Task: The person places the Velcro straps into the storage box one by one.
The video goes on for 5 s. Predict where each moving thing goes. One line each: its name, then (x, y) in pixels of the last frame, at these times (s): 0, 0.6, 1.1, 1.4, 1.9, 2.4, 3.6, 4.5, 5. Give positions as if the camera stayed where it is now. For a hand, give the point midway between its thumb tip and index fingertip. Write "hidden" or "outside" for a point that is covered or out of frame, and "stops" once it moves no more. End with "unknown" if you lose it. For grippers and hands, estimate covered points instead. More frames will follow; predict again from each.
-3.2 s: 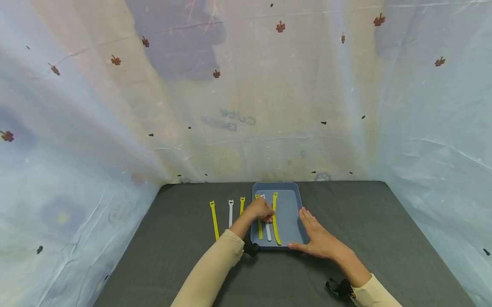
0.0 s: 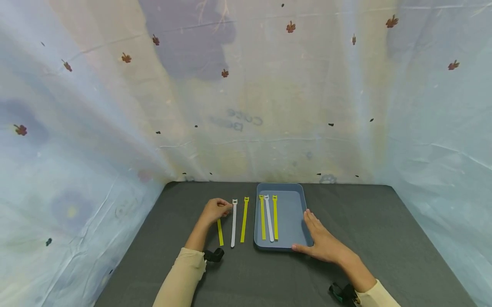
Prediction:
yellow Velcro strap: (220, 224) (220, 224) (219, 223) (219, 223) (218, 220) (218, 219) (222, 215) (236, 208) (248, 208)
left hand: (227, 208) (214, 211) (213, 213) (213, 214) (213, 214) (213, 214) (218, 207) (234, 199) (245, 198)

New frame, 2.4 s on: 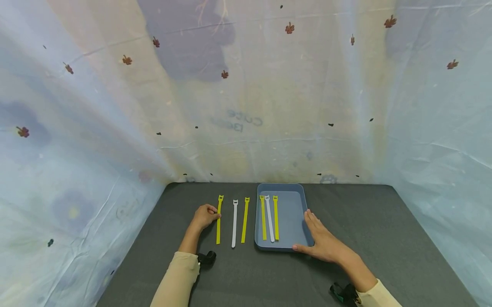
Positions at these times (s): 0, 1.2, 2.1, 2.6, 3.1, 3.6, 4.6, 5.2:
yellow Velcro strap: (218, 219) (222, 215) (237, 208) (248, 208) (261, 207) (272, 208) (283, 209) (282, 213)
left hand: (214, 215) (219, 207) (234, 200) (246, 199) (259, 198) (270, 198) (279, 199) (278, 205)

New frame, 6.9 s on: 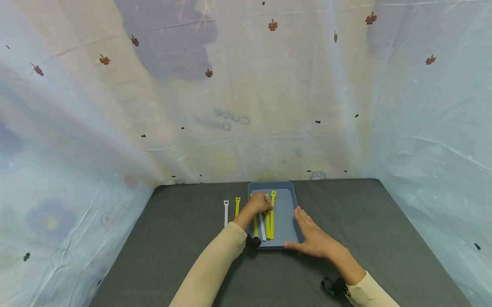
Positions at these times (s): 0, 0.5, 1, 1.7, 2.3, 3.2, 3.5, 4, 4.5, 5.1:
left hand: (269, 209) (268, 209) (267, 203) (248, 199) (229, 204) (221, 212) stops

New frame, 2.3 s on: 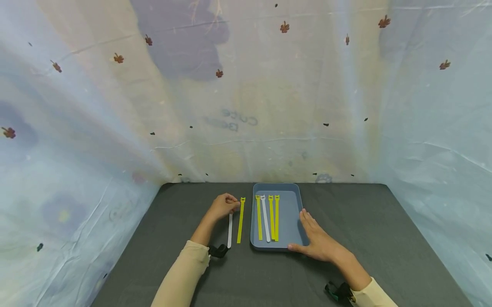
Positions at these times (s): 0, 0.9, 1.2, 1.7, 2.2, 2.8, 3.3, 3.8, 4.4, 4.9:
white Velcro strap: (230, 224) (230, 224) (231, 224) (230, 223) (230, 221) (231, 221) (231, 221) (230, 219) (240, 211) (257, 206)
left hand: (234, 204) (226, 212) (227, 213) (227, 213) (227, 214) (227, 215) (226, 213) (225, 208) (236, 198) (253, 194)

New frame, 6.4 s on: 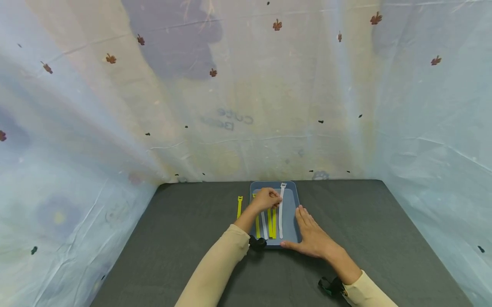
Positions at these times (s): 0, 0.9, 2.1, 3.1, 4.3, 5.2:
left hand: (279, 200) (278, 206) (278, 207) (273, 198) (245, 194) (234, 203)

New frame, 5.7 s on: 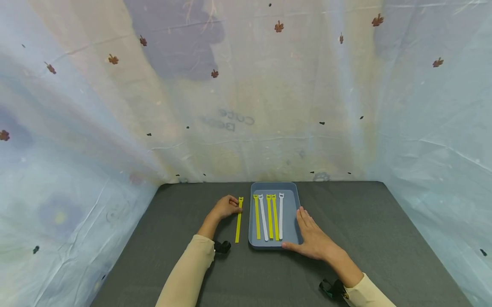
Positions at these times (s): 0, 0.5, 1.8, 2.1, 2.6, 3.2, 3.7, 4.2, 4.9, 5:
yellow Velcro strap: (239, 220) (239, 219) (237, 214) (237, 214) (235, 213) (236, 211) (234, 211) (231, 208) (240, 202) (243, 203)
left hand: (236, 208) (236, 208) (237, 209) (237, 207) (236, 206) (236, 207) (235, 206) (234, 199) (244, 190) (247, 189)

